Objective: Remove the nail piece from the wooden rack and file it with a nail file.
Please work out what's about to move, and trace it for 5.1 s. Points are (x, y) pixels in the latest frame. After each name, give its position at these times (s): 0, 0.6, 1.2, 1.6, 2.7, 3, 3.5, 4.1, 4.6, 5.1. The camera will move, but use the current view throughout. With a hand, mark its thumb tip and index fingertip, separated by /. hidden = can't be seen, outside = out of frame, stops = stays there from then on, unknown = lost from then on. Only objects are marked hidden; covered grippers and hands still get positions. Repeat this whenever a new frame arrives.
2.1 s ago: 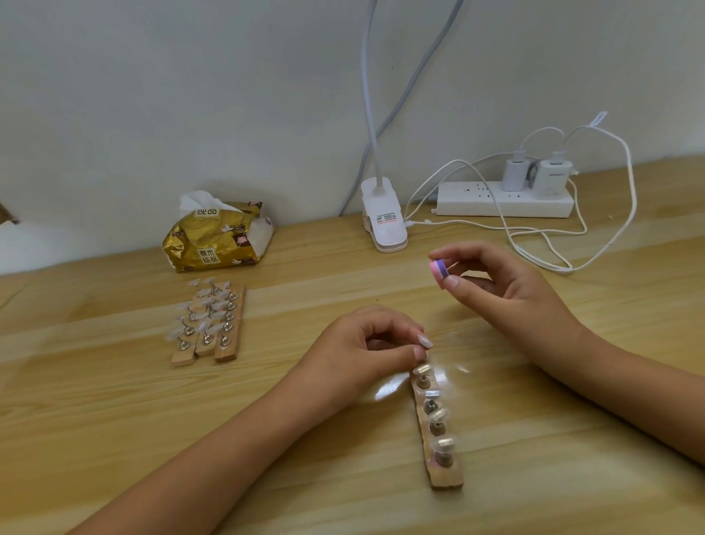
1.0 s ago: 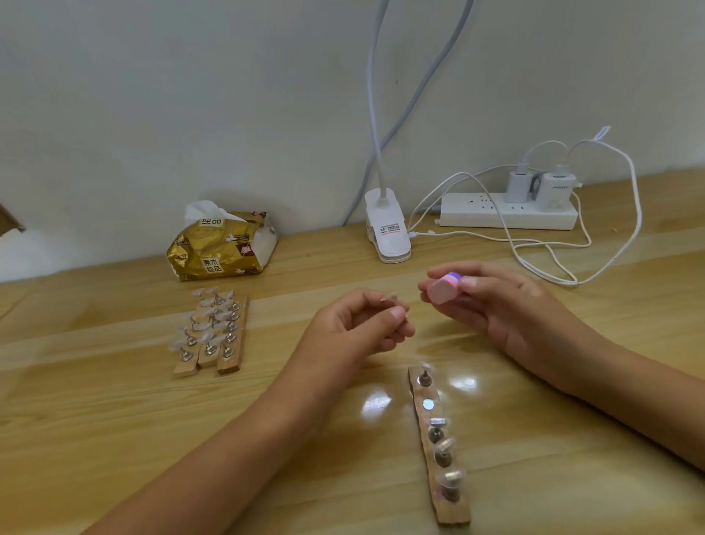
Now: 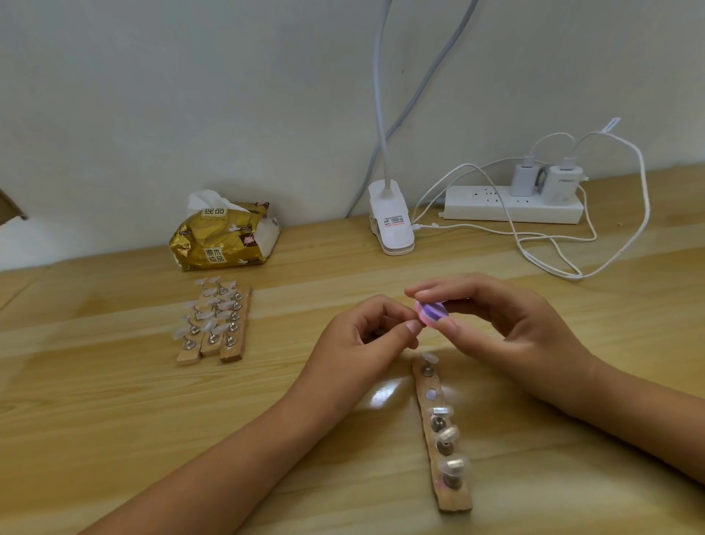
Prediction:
pink and purple nail buffer block: (432, 313) (428, 299) (429, 306) (431, 302) (429, 304) (431, 302) (430, 305) (428, 310) (435, 295) (440, 292)
clear nail tip on metal stand: hidden (426, 317) (415, 314) (421, 313) (418, 318) (416, 310) (419, 310) (425, 313) (420, 312) (416, 307)
right hand: (433, 319)/(420, 299) (437, 308)/(418, 290) (428, 312)/(417, 296) (433, 309)/(418, 291) (429, 312)/(415, 296) (429, 311)/(417, 297) (447, 295)/(427, 288) (440, 295)/(421, 294) (452, 291)/(435, 284) (452, 287)/(438, 282)

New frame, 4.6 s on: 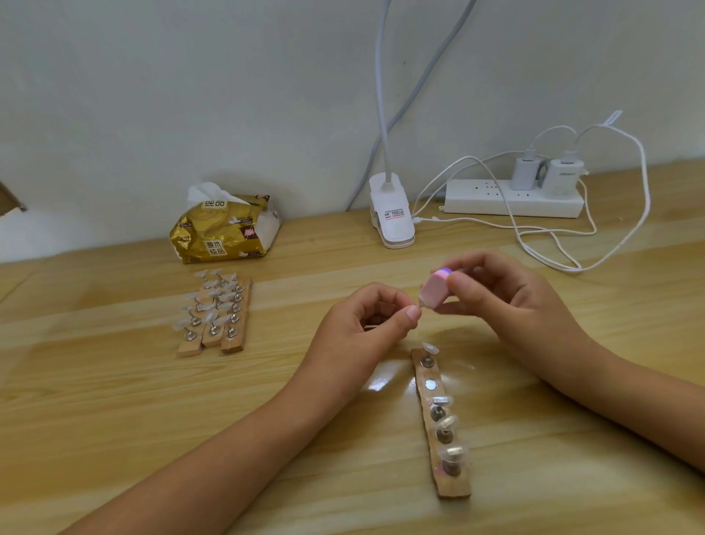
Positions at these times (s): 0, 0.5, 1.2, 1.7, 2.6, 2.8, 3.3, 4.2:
pink and purple nail buffer block: (436, 287) (441, 284) (439, 280) (431, 297) (440, 280) (447, 269) (428, 302) (428, 291)
right hand: (453, 283)/(436, 276) (453, 279)/(439, 274) (443, 296)/(436, 267) (426, 312)/(423, 284) (445, 293)/(434, 269) (458, 270)/(441, 256) (438, 294)/(425, 291) (428, 305)/(416, 276)

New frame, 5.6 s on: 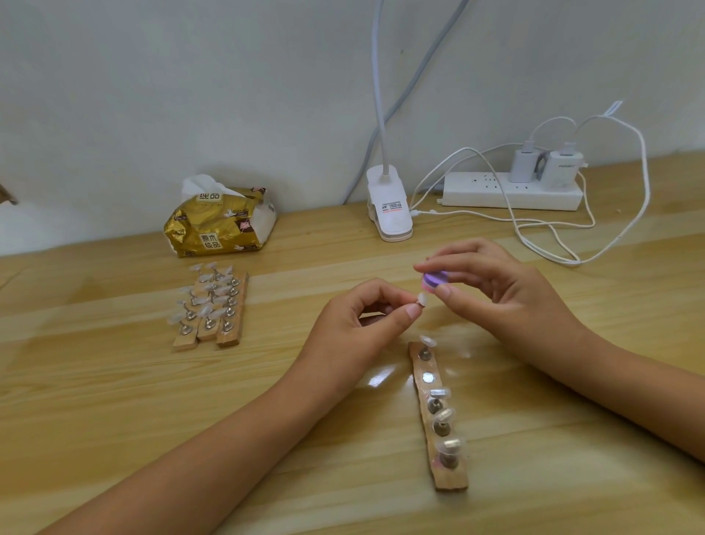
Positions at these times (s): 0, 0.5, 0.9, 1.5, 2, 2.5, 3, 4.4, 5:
pink and purple nail buffer block: (434, 281) (430, 287) (439, 272) (428, 297) (426, 299) (445, 271) (437, 290) (445, 264) (424, 276)
left hand: (418, 309)/(420, 309) (416, 309)/(421, 309) (418, 308)/(419, 307) (419, 309)/(422, 309) (423, 312)/(424, 314) (410, 302)/(414, 294) (413, 306)/(416, 303) (409, 303)/(413, 299) (405, 299)/(414, 297)
right hand: (433, 291)/(417, 268) (427, 299)/(414, 274) (439, 286)/(427, 261) (423, 307)/(412, 283) (420, 309)/(408, 286) (453, 269)/(447, 258) (443, 288)/(442, 278) (454, 264)/(451, 254) (426, 294)/(410, 262)

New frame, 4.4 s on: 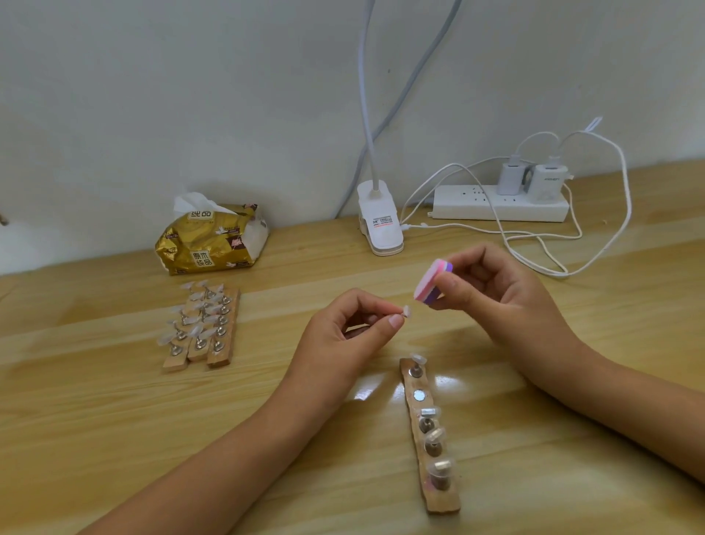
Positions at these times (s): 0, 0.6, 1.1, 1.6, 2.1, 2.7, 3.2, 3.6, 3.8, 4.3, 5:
pink and purple nail buffer block: (433, 281) (412, 293) (408, 302) (410, 303) (409, 300) (408, 321) (418, 301) (423, 288) (424, 289) (415, 318) (436, 274)
clear nail tip on metal stand: (404, 312) (401, 311) (395, 315) (397, 315) (400, 315) (397, 312) (394, 310) (391, 305) (382, 301) (392, 306) (407, 345)
left hand: (399, 320)/(402, 316) (394, 316)/(404, 314) (397, 314)/(406, 313) (397, 316)/(406, 315) (397, 317)/(406, 317) (394, 316)/(404, 314) (393, 313)/(400, 311) (390, 312)/(398, 307) (385, 310)/(393, 300) (394, 314)/(400, 308) (415, 350)/(408, 343)
right hand: (441, 281)/(438, 271) (415, 311)/(398, 280) (419, 318)/(399, 288) (412, 314)/(398, 291) (420, 311)/(398, 287) (409, 329)/(395, 304) (417, 311)/(406, 290) (434, 292)/(413, 277) (438, 287)/(417, 274) (419, 328)/(402, 292) (441, 282)/(427, 263)

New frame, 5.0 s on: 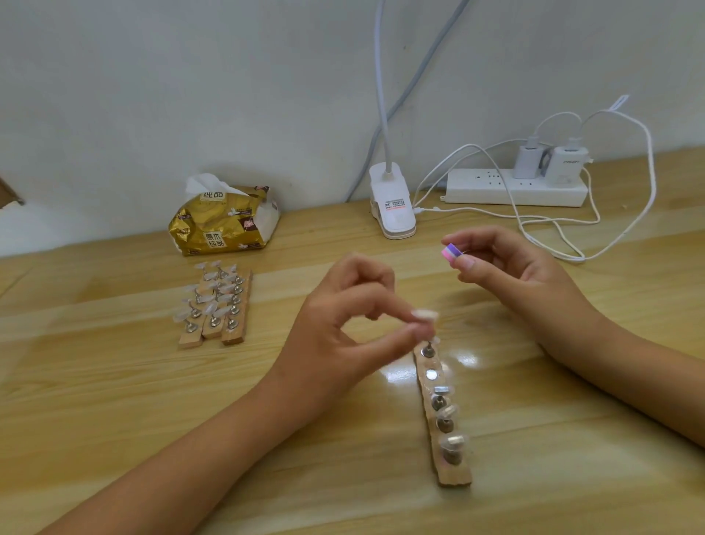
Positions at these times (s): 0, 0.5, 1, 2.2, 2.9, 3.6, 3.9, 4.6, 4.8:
pink and purple nail buffer block: (452, 254) (447, 259) (448, 258) (432, 295) (446, 268) (432, 288) (443, 264) (437, 282) (431, 287)
clear nail tip on metal stand: (424, 320) (438, 355) (440, 370) stops
clear nail tip on metal stand: (439, 397) (439, 397) (439, 397) (426, 309) (427, 302) stops
left hand: (429, 327)/(422, 322) (439, 351)/(431, 349) (433, 379)/(428, 376) (423, 314)/(440, 306) (422, 313)/(436, 301) (421, 312)/(435, 313) stops
right hand: (456, 262)/(442, 243) (456, 270)/(438, 249) (447, 265)/(439, 248) (429, 299)/(409, 275) (447, 274)/(426, 251) (436, 298)/(429, 279) (441, 273)/(428, 246) (432, 287)/(420, 275) (431, 292)/(420, 280)

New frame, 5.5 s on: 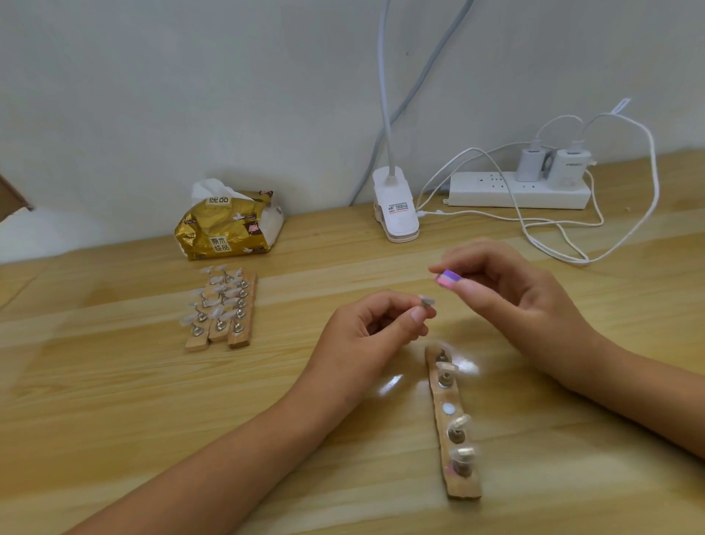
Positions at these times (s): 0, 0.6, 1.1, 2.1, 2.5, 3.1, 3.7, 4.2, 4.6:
pink and purple nail buffer block: (448, 279) (447, 275) (437, 302) (439, 290) (437, 297) (444, 282) (442, 280) (431, 292) (452, 266)
left hand: (427, 310)/(438, 314) (424, 315)/(430, 311) (424, 314)/(426, 313) (422, 312)/(424, 316) (423, 314)/(426, 317) (426, 316)/(427, 318) (427, 318)/(429, 314) (422, 311)/(429, 306) (420, 311)/(423, 310)
right hand: (441, 289)/(433, 280) (446, 284)/(434, 261) (433, 310)/(423, 288) (430, 307)/(432, 281) (433, 305)/(431, 285) (439, 297)/(435, 275) (458, 287)/(432, 270) (457, 286)/(423, 275) (469, 271)/(439, 258)

